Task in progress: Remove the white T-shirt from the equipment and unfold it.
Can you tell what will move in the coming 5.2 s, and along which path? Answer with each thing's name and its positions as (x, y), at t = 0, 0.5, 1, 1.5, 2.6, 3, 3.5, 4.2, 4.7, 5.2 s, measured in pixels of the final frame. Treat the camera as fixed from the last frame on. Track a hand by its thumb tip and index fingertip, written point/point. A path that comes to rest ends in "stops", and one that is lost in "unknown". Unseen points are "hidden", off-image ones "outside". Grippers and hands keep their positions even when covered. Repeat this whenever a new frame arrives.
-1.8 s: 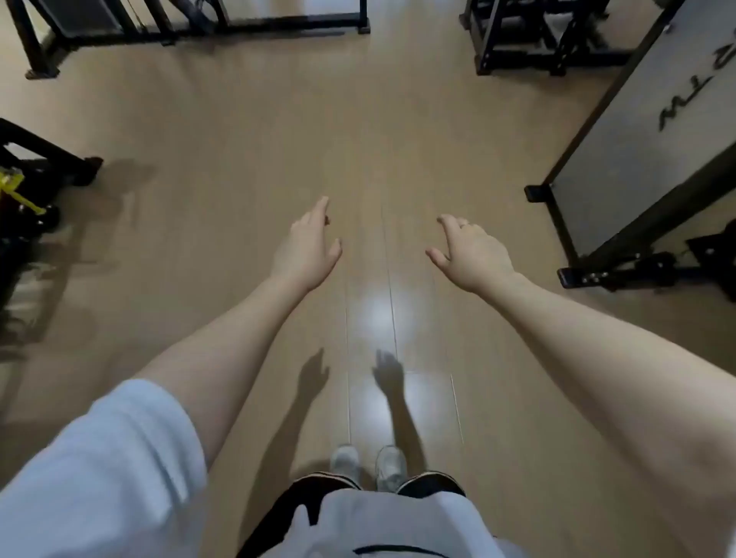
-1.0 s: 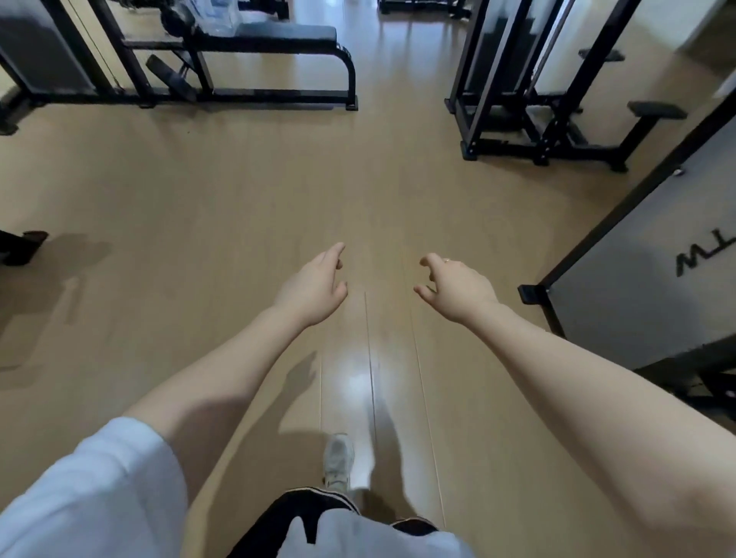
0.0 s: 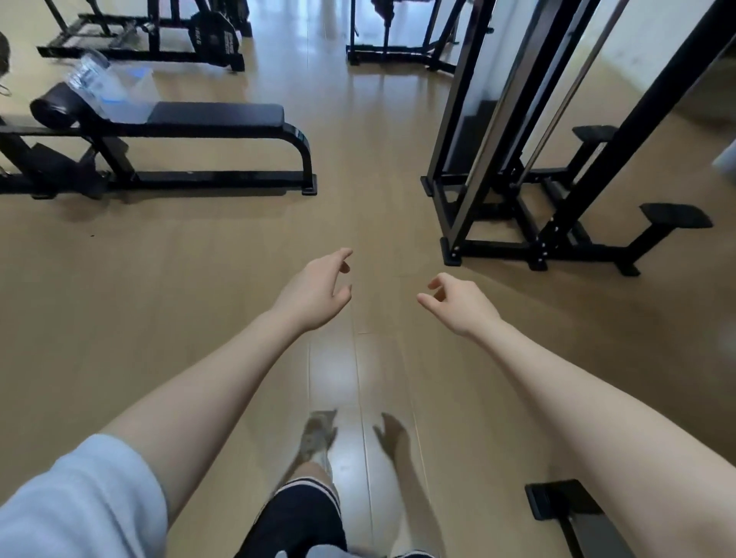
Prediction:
white sleeveless T-shirt: hidden outside outside outside outside outside outside (352, 26) (296, 55) (259, 56)
orange garment: hidden outside outside outside outside outside outside (430, 182) stops
left hand: (348, 281)/(348, 245) (364, 72)/(367, 56) outside outside outside outside outside outside outside (248, 12)/(249, 6)
right hand: (417, 291)/(429, 285) (405, 87)/(411, 89) outside outside outside outside outside outside (314, 20)/(311, 21) (250, 17)/(257, 10)

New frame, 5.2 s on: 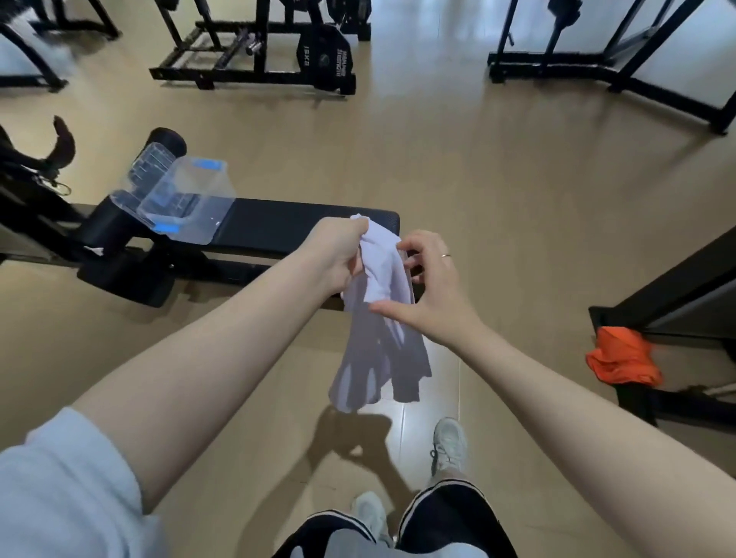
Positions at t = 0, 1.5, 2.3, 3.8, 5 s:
white sleeveless T-shirt: (377, 322) (362, 115) (377, 110) (392, 99) (417, 107)
left hand: (367, 228)/(372, 227) (362, 78)/(372, 79) (376, 126)/(370, 137) (378, 87)/(357, 80) (418, 67)/(426, 82)
right hand: (369, 303)/(391, 255) (375, 114)/(353, 101) (359, 85)/(362, 91) (375, 69)/(383, 74) (419, 83)/(417, 67)

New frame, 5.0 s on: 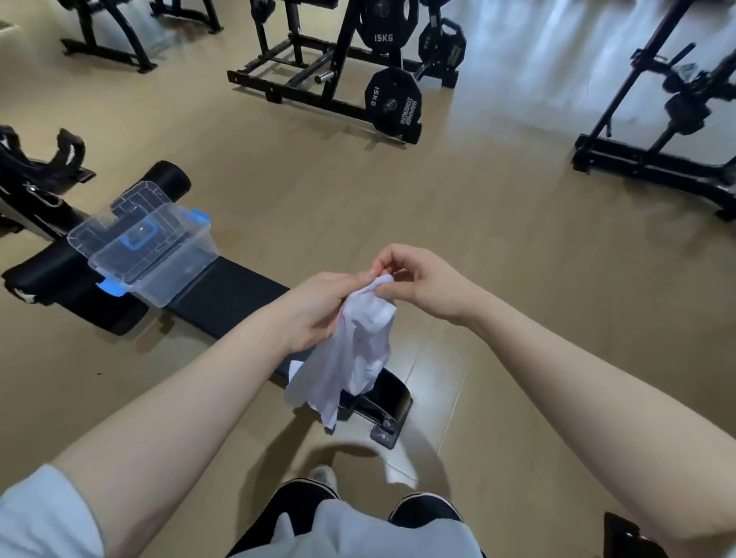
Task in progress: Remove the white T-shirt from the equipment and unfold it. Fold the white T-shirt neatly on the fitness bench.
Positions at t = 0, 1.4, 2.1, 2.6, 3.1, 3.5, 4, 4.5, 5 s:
white sleeveless T-shirt: (345, 351) (449, 407) (402, 391) (302, 314) (275, 310) (276, 324) (275, 325) (292, 332) (320, 347)
left hand: (380, 274)/(394, 288) (407, 344)/(395, 324) (328, 362)/(334, 356) (213, 293)/(217, 293) (175, 299)/(180, 298) (172, 313)/(161, 321) (249, 343)/(243, 354) (309, 385)/(323, 392) (341, 419)/(355, 410)
right hand: (378, 292)/(373, 279) (553, 336)/(531, 335) (457, 307)/(435, 296) (315, 230)/(311, 233) (257, 235)/(252, 238) (246, 250)/(245, 247) (316, 297)/(319, 295) (369, 326)/(375, 331) (385, 351)/(389, 357)

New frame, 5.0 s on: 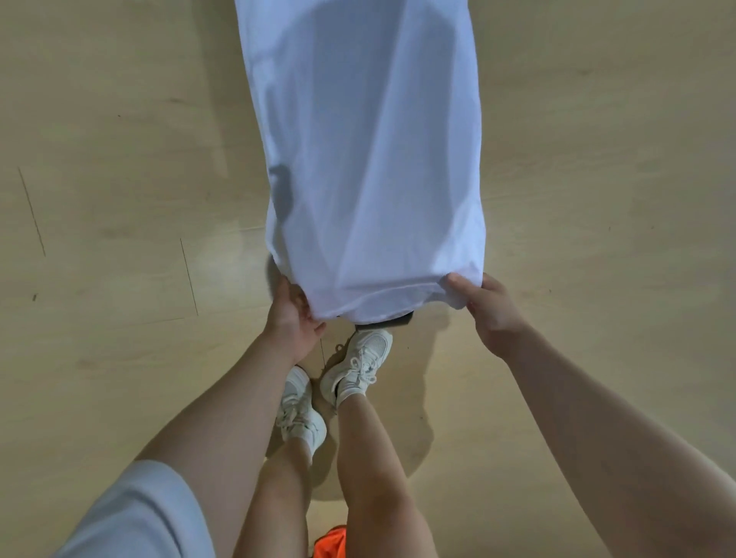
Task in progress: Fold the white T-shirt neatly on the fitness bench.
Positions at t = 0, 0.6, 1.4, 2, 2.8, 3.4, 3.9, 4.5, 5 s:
white sleeveless T-shirt: (370, 144) (372, 159) (362, 175) (349, 21) (348, 49) (308, 1) outside outside outside
left hand: (287, 269)/(321, 274) (286, 282)/(292, 275) (312, 337)/(311, 333) (258, 169)/(271, 173) (239, 3)/(242, 31) outside outside outside outside
right hand: (443, 278)/(436, 284) (477, 295)/(478, 296) (465, 320)/(461, 312) (412, 236)/(393, 227) (224, 115)/(215, 105) outside outside outside outside

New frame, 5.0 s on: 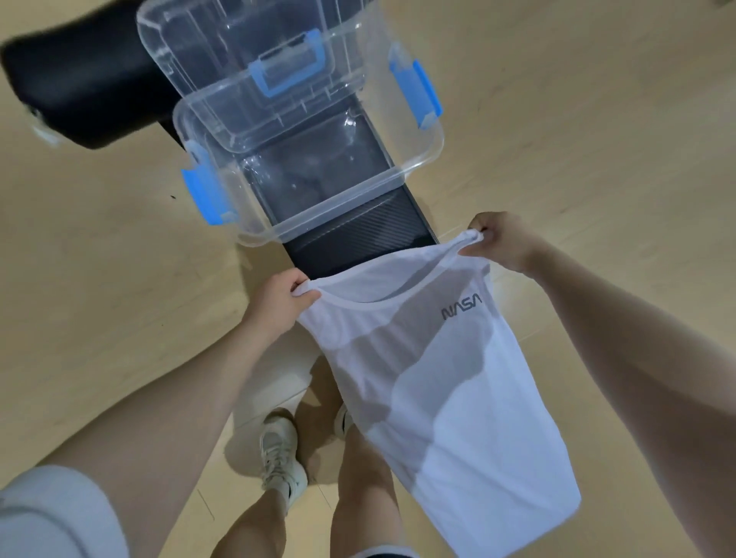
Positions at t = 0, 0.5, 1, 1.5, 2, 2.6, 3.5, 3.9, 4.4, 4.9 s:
white sleeveless T-shirt: (449, 391) outside hidden hidden hidden hidden hidden outside (483, 442) (443, 367)
left hand: (318, 288)/(307, 292) (380, 501)/(354, 520) unknown
right hand: (461, 251)/(470, 246) (600, 468)/outside unknown

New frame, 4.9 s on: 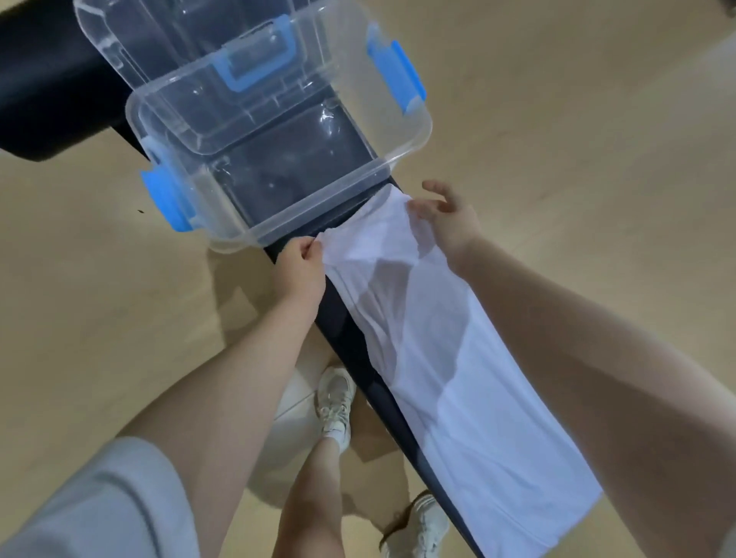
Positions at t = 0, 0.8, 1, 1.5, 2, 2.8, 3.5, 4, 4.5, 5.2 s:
white sleeveless T-shirt: (451, 368) (466, 394) (482, 419) (485, 435) (474, 419) (472, 435) (494, 478) (510, 485) (447, 383) (420, 333)
left hand: (315, 241)/(316, 245) (458, 515)/(453, 503) (495, 539)/outside outside (475, 540)/(474, 543) outside/(470, 546) outside outside (386, 422)/(400, 423) (351, 294)/(344, 307)
right hand: (421, 205)/(419, 192) (550, 504)/(541, 508) (532, 545)/(530, 533) (533, 553)/(535, 556) (572, 495)/(579, 464) (566, 520)/(581, 507) outside outside/(637, 542) (532, 354)/(537, 355) (436, 228)/(437, 238)

